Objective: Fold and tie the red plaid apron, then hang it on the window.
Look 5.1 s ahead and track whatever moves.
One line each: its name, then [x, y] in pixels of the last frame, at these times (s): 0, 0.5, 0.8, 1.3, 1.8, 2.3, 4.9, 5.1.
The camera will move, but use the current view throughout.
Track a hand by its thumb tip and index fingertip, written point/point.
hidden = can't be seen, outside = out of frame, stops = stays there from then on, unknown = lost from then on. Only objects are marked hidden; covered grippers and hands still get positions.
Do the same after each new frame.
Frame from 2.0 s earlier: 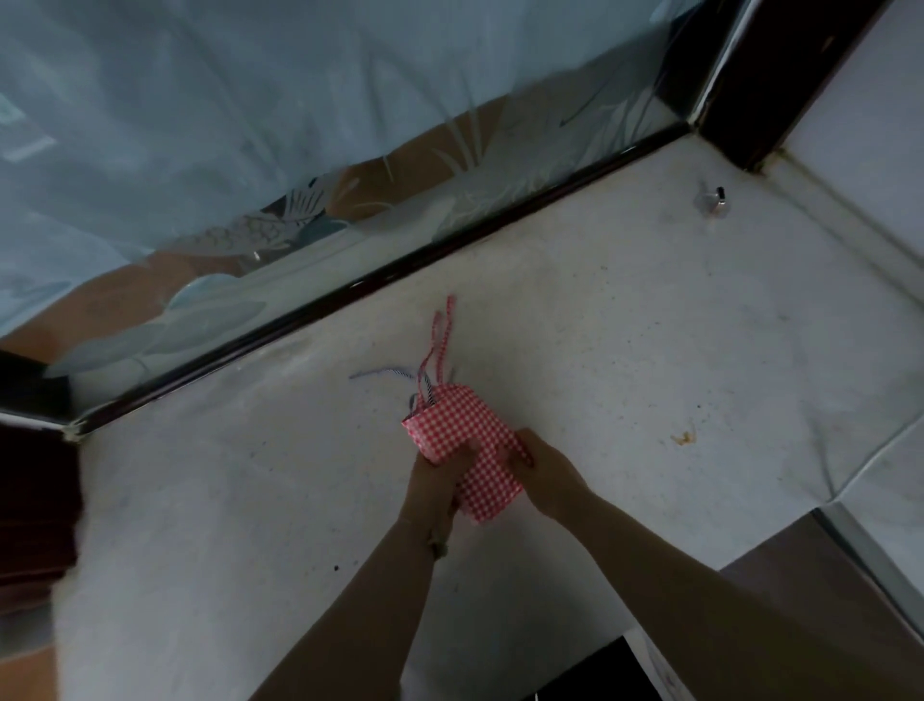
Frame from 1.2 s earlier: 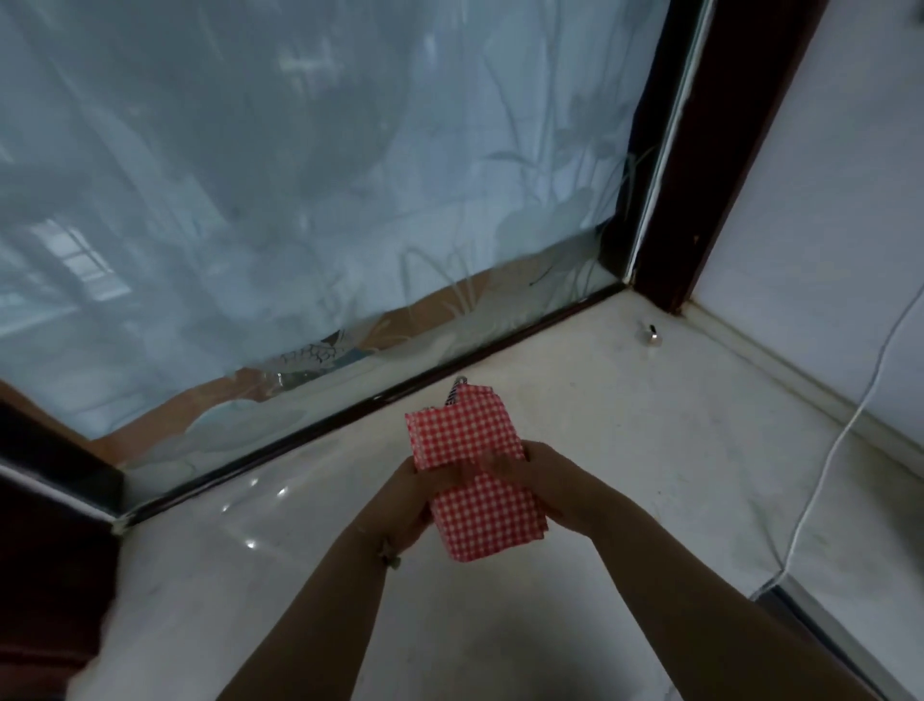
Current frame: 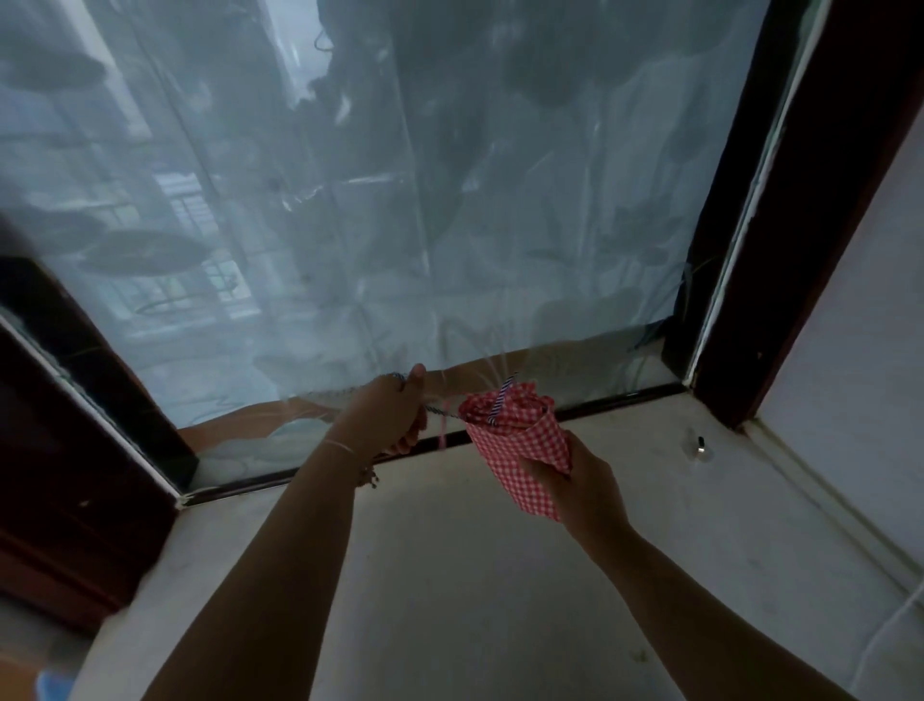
red plaid apron: [518, 447] [535, 416] [537, 401] [509, 401] [462, 421] [435, 437] [436, 627] [446, 606]
left hand: [425, 359]/[423, 419] [522, 423]/[528, 450] [495, 451]/[512, 488] [472, 454]/[488, 451] [419, 448]/[397, 456] [331, 437]/[354, 437] unknown
right hand: [520, 457]/[532, 436] [537, 405]/[536, 408] [556, 387]/[539, 399] [519, 393]/[506, 390] [448, 440]/[469, 406] [541, 394]/[530, 429] [422, 426]/[406, 447] [435, 402]/[433, 421]

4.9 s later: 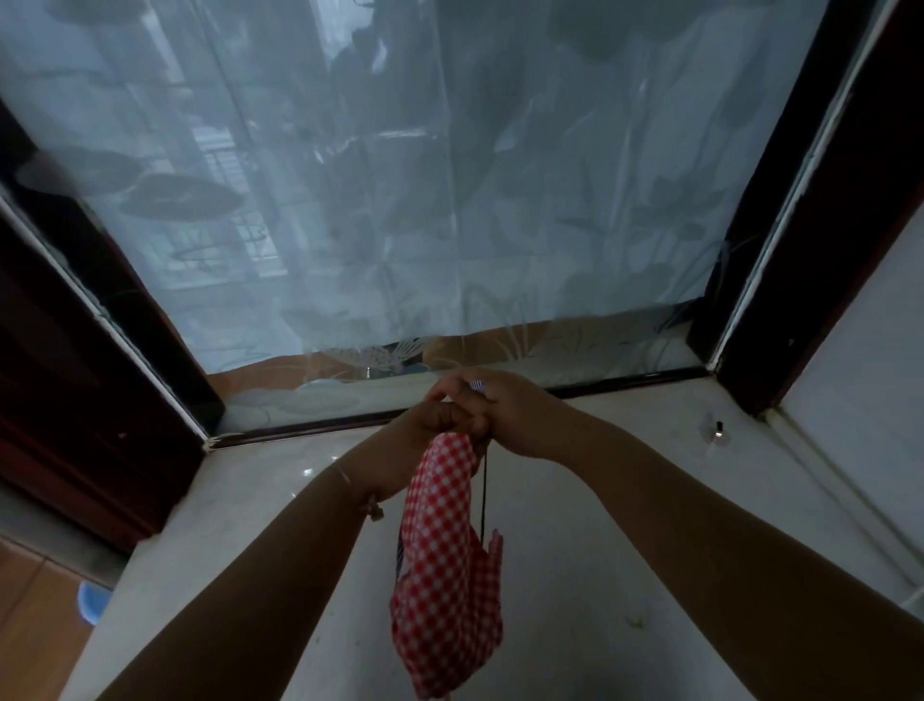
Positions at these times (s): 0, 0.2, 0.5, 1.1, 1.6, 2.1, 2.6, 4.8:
red plaid apron: [445, 565] [455, 547] [473, 483] [481, 464] [467, 442] [478, 384] [465, 422] [511, 403]
right hand: [442, 378]/[426, 397] [457, 356]/[454, 376] [467, 382]/[458, 384] [469, 367]/[474, 370] [460, 324]/[468, 355] [463, 307]/[472, 347] [477, 290]/[496, 318] [489, 292]/[493, 299]

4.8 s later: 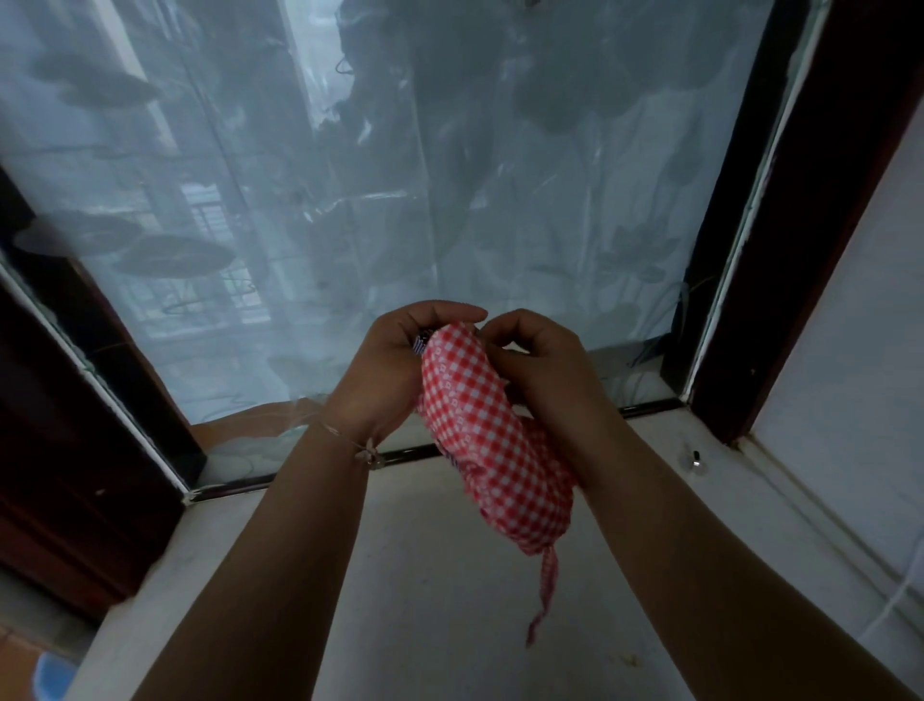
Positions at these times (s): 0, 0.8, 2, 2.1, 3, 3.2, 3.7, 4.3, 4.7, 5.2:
red plaid apron: [492, 441] [492, 414] [448, 376] [443, 387] [459, 419] [455, 414] [432, 367] [434, 362] [421, 349] [423, 331]
left hand: [460, 339]/[481, 322] [466, 301]/[471, 291] [330, 313]/[377, 335] [344, 317]/[408, 351] [461, 402]/[459, 347] [459, 403]/[453, 336] [420, 358]/[389, 315] [427, 355]/[389, 297] [433, 349]/[387, 327] [424, 344]/[391, 311]
right hand: [468, 341]/[472, 347] [472, 313]/[465, 313] [472, 377]/[470, 362] [476, 398]/[480, 343] [500, 346]/[513, 378] [484, 335]/[494, 361] [464, 351]/[474, 374] [469, 349]/[485, 384] [434, 366]/[444, 360] [393, 379]/[432, 353]

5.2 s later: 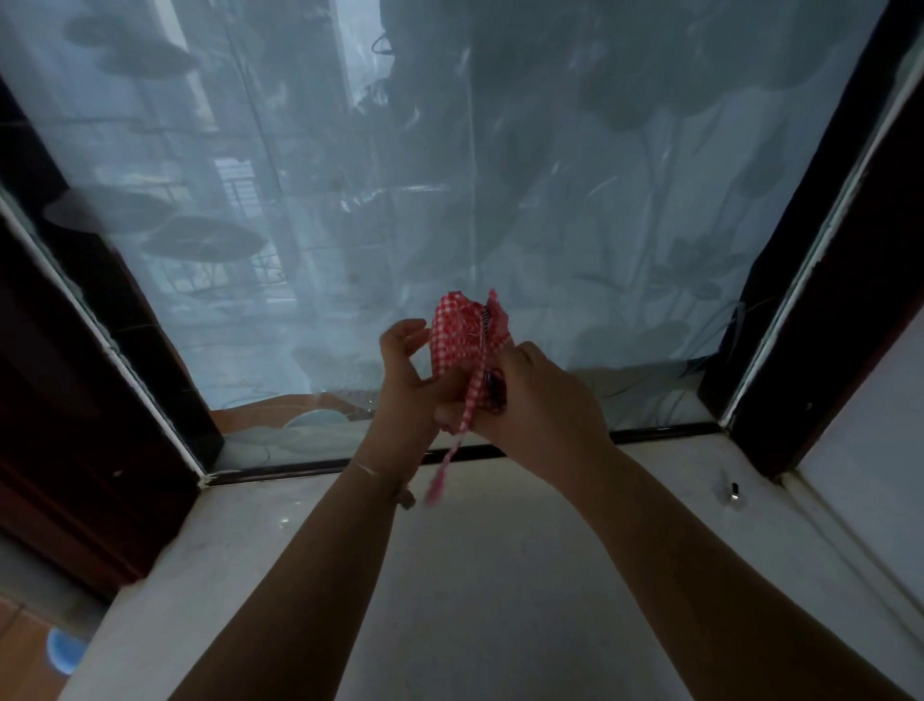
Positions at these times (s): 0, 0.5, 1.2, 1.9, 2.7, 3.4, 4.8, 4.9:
red plaid apron: [469, 350] [485, 365] [474, 344] [508, 339] [488, 498] [482, 404] [524, 460] [512, 456]
left hand: [468, 363]/[434, 323] [488, 375]/[491, 316] [426, 317]/[434, 325] [431, 328]/[462, 327] [488, 369]/[494, 413] [399, 324]/[396, 358] [530, 448]/[540, 422] [515, 422]/[525, 422]
right hand: [434, 405]/[476, 375] [509, 321]/[475, 368] [534, 371]/[510, 390] [580, 346]/[558, 360] [540, 352]/[522, 333] [476, 462]/[455, 457] [474, 372]/[464, 344] [469, 376]/[454, 346]

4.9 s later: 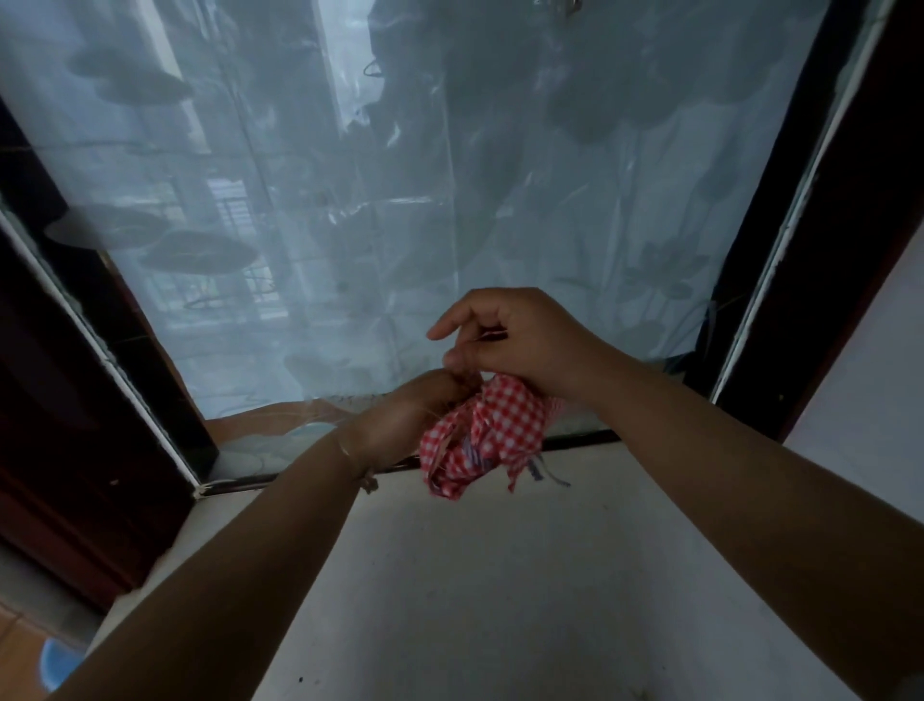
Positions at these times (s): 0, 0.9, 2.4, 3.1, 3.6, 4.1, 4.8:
red plaid apron: [484, 432] [471, 435] [477, 462] [489, 471] [521, 433] [506, 467] [501, 435]
left hand: [486, 402]/[497, 404] [481, 356]/[496, 397] [495, 397]/[502, 386] [510, 408]/[517, 396] [522, 398]/[528, 391] [510, 391]/[516, 392] [489, 378]/[496, 368]
right hand: [442, 360]/[428, 334] [457, 303]/[441, 311] [492, 383]/[469, 379] [515, 398]/[506, 403] [541, 374]/[567, 393] [519, 373]/[516, 381] [501, 372]/[493, 346]

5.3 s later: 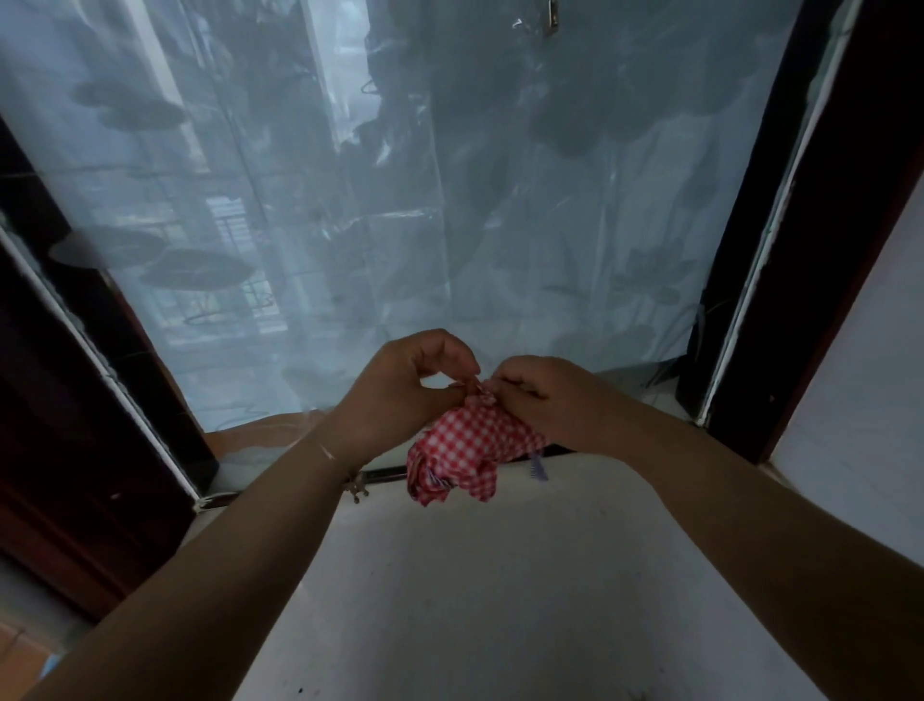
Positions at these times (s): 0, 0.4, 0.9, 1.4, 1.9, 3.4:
red plaid apron: [468, 449] [471, 419] [495, 414] [514, 402] [507, 226] outside
left hand: [468, 392]/[477, 375] [459, 365]/[469, 358] [470, 358]/[479, 353] [499, 426]/[511, 346] [485, 227]/[485, 223] [476, 66]/[483, 78]
right hand: [483, 382]/[484, 402] [476, 363]/[470, 370] [480, 363]/[478, 366] [505, 355]/[511, 365] [525, 263]/[570, 215] [529, 16]/outside

